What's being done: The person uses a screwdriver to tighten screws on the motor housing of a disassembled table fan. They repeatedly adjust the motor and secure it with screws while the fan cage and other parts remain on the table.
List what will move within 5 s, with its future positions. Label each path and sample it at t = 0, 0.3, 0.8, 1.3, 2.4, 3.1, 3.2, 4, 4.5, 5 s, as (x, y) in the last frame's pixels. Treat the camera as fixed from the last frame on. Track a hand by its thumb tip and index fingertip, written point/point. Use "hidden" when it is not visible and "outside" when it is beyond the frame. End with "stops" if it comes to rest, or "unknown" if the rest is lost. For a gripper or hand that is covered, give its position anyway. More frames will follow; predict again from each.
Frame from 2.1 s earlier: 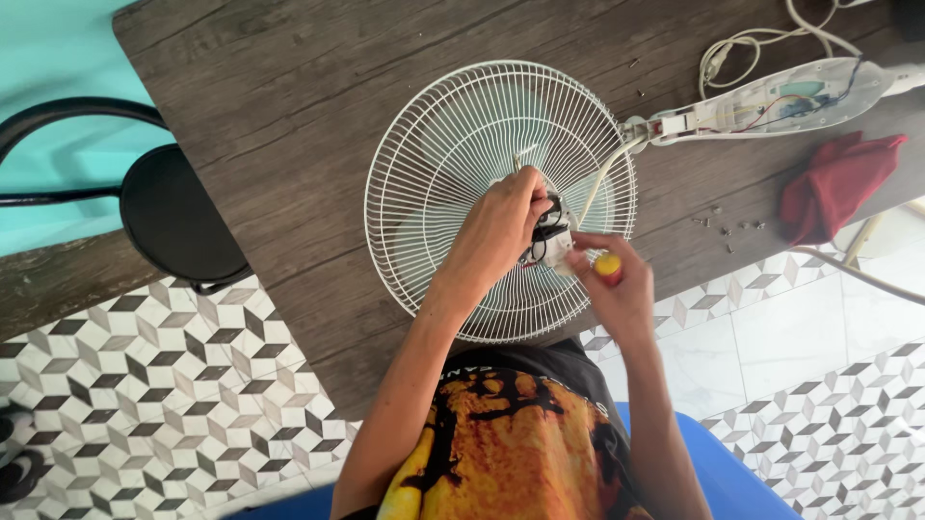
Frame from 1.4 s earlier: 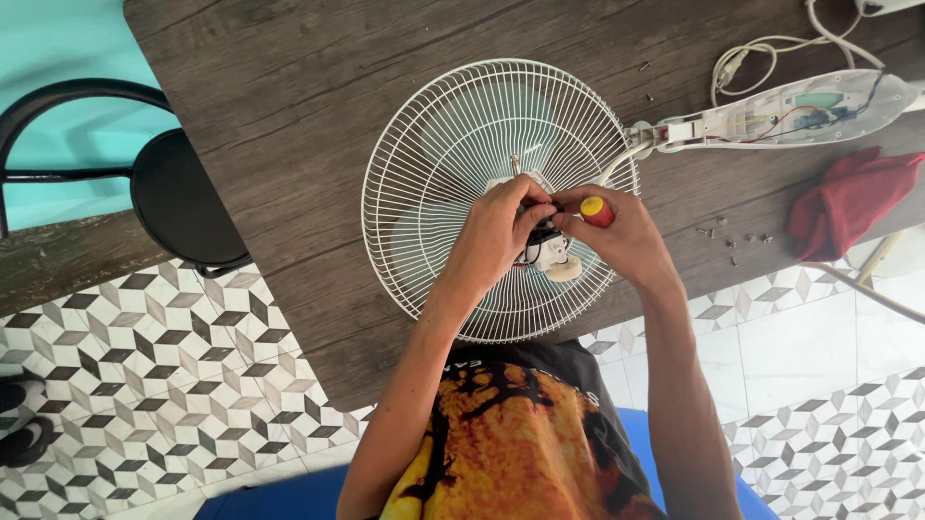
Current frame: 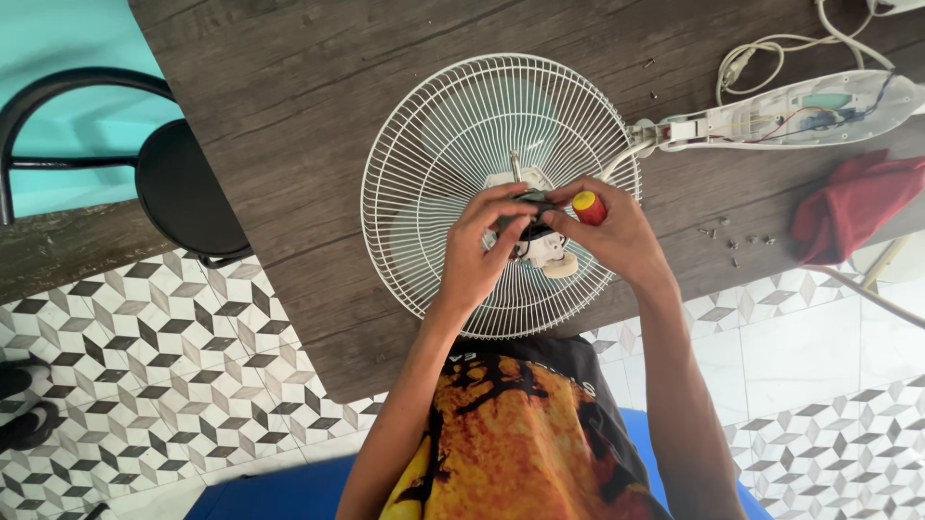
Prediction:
red screwdriver with yellow cap: (590, 208) (588, 218) (584, 206) (603, 211) (571, 254) (570, 251) (572, 249) (555, 273) (585, 213) (565, 198)
fan head with motor and white cage: (523, 217) (523, 217) (522, 213) (525, 211) (512, 201) (512, 201) (512, 201) (512, 201) (515, 202) (507, 199)
small black capacitor: (526, 214) (524, 217) (526, 216) (506, 203) (518, 215) (523, 226) (525, 231) (507, 246) (495, 206) (481, 196)
left hand: (526, 222)/(533, 209) (534, 214)/(535, 204) (544, 203)/(553, 187) (505, 235)/(510, 189) (514, 241)/(503, 226) (527, 245)/(504, 205) (527, 246)/(510, 211) (519, 268)/(523, 233) (501, 224)/(510, 196) (491, 210)/(493, 186)
right hand: (545, 218)/(549, 202) (545, 219)/(546, 199) (556, 203)/(555, 172) (558, 206)/(563, 194) (527, 243)/(537, 234) (533, 243)/(549, 240) (531, 243)/(566, 231) (522, 263)/(537, 242) (547, 211)/(554, 190) (533, 211)/(545, 192)

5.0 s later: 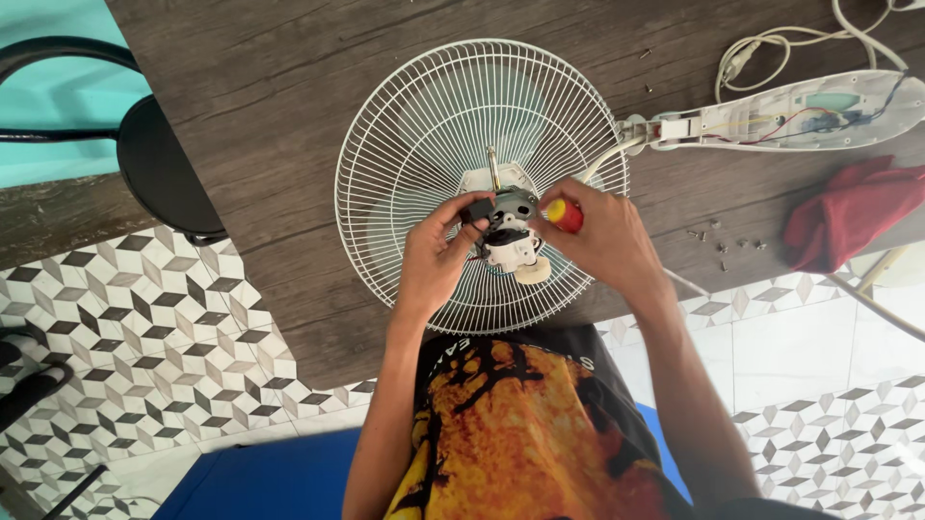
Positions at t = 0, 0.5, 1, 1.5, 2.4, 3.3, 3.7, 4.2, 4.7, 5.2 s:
red screwdriver with yellow cap: (565, 215) (578, 240) (571, 239) (567, 221) (562, 217) (564, 238) (567, 241) (570, 248) (579, 252) (580, 238)
small black capacitor: (477, 211) (486, 212) (485, 204) (486, 201) (487, 201) (478, 221) (474, 225) (467, 228) (472, 228) (465, 230)
left hand: (487, 226)/(490, 199) (497, 226)/(499, 198) (494, 221)/(495, 199) (495, 218)/(497, 191) (492, 216)/(490, 191) (486, 229)/(485, 204) (482, 233)/(481, 209) (470, 241)/(471, 210) stops
right hand: (531, 228)/(544, 207) (539, 253)/(531, 213) (542, 247)/(537, 210) (555, 251)/(506, 202) (554, 245)/(515, 206) (562, 250)/(520, 208) (553, 251)/(528, 194) (567, 247)/(527, 217) (569, 244)/(538, 218) (561, 258)/(538, 229)

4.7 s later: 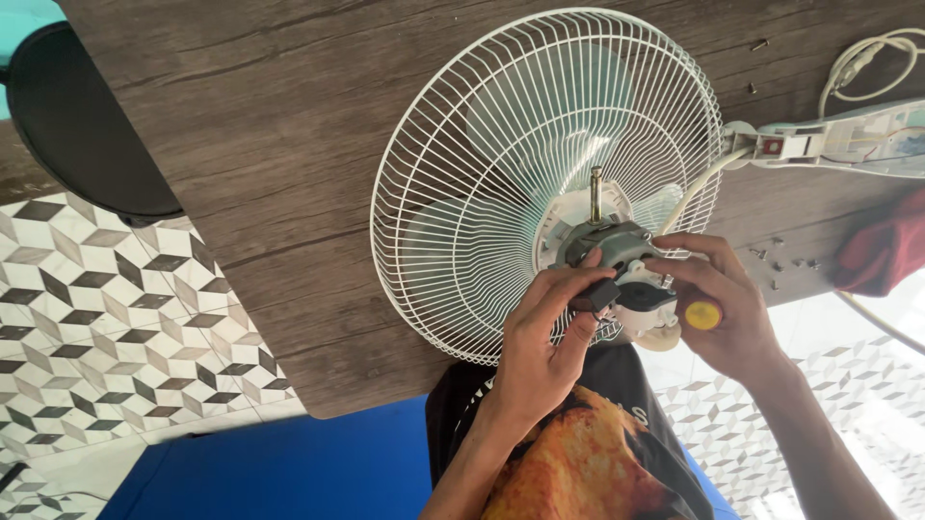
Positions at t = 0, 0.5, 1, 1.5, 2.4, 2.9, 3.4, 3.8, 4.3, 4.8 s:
red screwdriver with yellow cap: (701, 312) (697, 289) (707, 281) (752, 258) (689, 264) (680, 265) (675, 263) (671, 270) (667, 270) (729, 282)
fan head with motor and white cage: (593, 235) (589, 236) (582, 233) (614, 220) (617, 215) (634, 213) (633, 215) (613, 231) (615, 236) (603, 230)
small black capacitor: (596, 296) (584, 297) (570, 293) (591, 250) (601, 224) (608, 226) (619, 231) (604, 225) (629, 237) (615, 226)
left hand: (595, 311)/(606, 271) (589, 311)/(595, 274) (567, 312)/(576, 271) (603, 268)/(602, 231) (606, 239)/(605, 205) (612, 239)/(609, 209) (624, 250)/(617, 226) (611, 245)/(623, 206) (629, 241)/(643, 222) (617, 235)/(634, 217)
right hand: (679, 292)/(650, 263) (663, 305)/(642, 271) (676, 300)/(659, 276) (709, 277)/(693, 229) (645, 277)/(631, 235) (652, 280)/(633, 236) (656, 282)/(635, 240) (647, 282)/(641, 240) (638, 280)/(631, 248) (689, 275)/(723, 262)

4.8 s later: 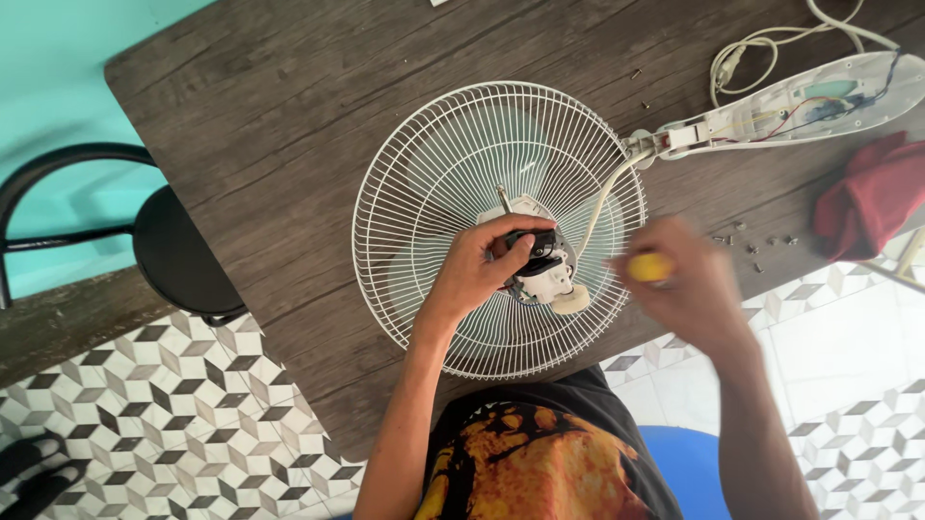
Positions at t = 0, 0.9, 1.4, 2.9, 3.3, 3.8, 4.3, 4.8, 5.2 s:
red screwdriver with yellow cap: (645, 267) (743, 319) (708, 314) (691, 310) (691, 281) (670, 274) (679, 292) (683, 287) (669, 290)
right hand: (611, 269)/(632, 250) (845, 402)/(901, 399) (797, 380)/(845, 373) (816, 397)/(811, 314) (759, 255)/(760, 227) (722, 269)/(813, 180) (728, 225)/(859, 225) (722, 276)/(822, 209) (699, 293)/(815, 222)

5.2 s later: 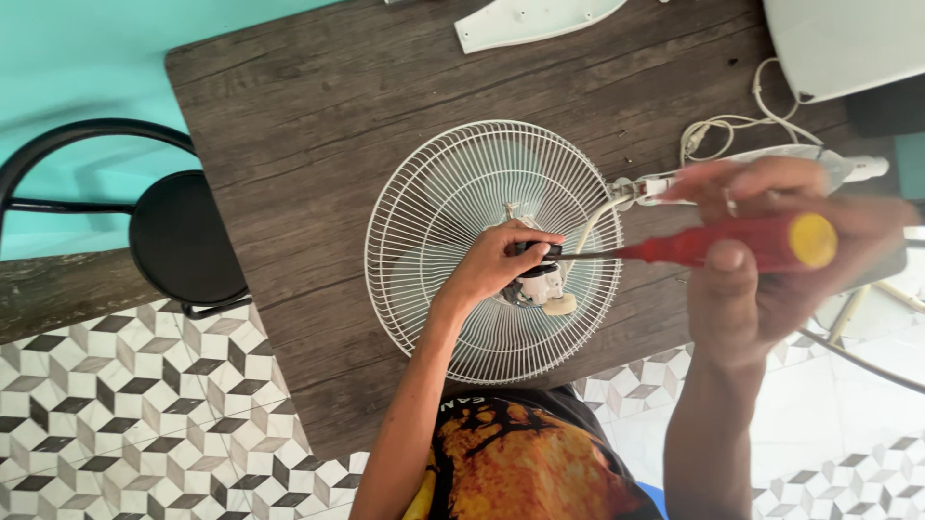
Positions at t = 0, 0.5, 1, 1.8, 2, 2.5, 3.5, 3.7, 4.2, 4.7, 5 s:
red screwdriver with yellow cap: (691, 247) (687, 246) (691, 252) (769, 348) (751, 365) (743, 346) (751, 321) (745, 338) (742, 357) (760, 327) (751, 332)
right hand: (718, 238)/(794, 197) (720, 240)/(778, 210) (705, 262)/(766, 215) (922, 393)/(869, 366) (919, 441)/(852, 396) (864, 408)/(823, 356) (791, 372)/(799, 308) (817, 399)/(808, 336) (758, 392)/(815, 356) (808, 369)/(798, 311) (769, 360)/(805, 307)

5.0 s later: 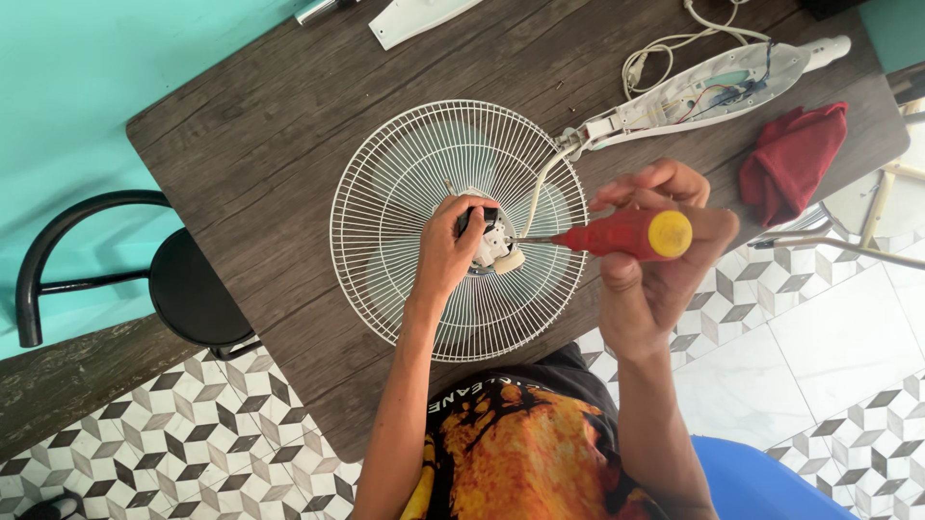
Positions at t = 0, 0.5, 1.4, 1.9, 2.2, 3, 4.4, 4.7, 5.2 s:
red screwdriver with yellow cap: (607, 237) (610, 235) (649, 204) (607, 196) (615, 201) (589, 188) (600, 224) (646, 247) (648, 257)
fan head with motor and white cage: (478, 235) (476, 236) (476, 233) (479, 225) (476, 222) (476, 219) (470, 222) stops
left hand: (482, 211)/(494, 208) (483, 211)/(495, 209) (475, 207)/(491, 204) (483, 207)/(501, 209) (483, 202)/(503, 204) (483, 201)/(501, 202) (500, 260)/(499, 211) stops
right hand: (618, 259)/(659, 201) (588, 235)/(676, 192) (719, 239)/(802, 166) (673, 218)/(755, 160) (676, 235)/(727, 177) (647, 227)/(719, 151) (683, 236)/(672, 211) (767, 272)/(727, 249) (785, 294)/(730, 254)

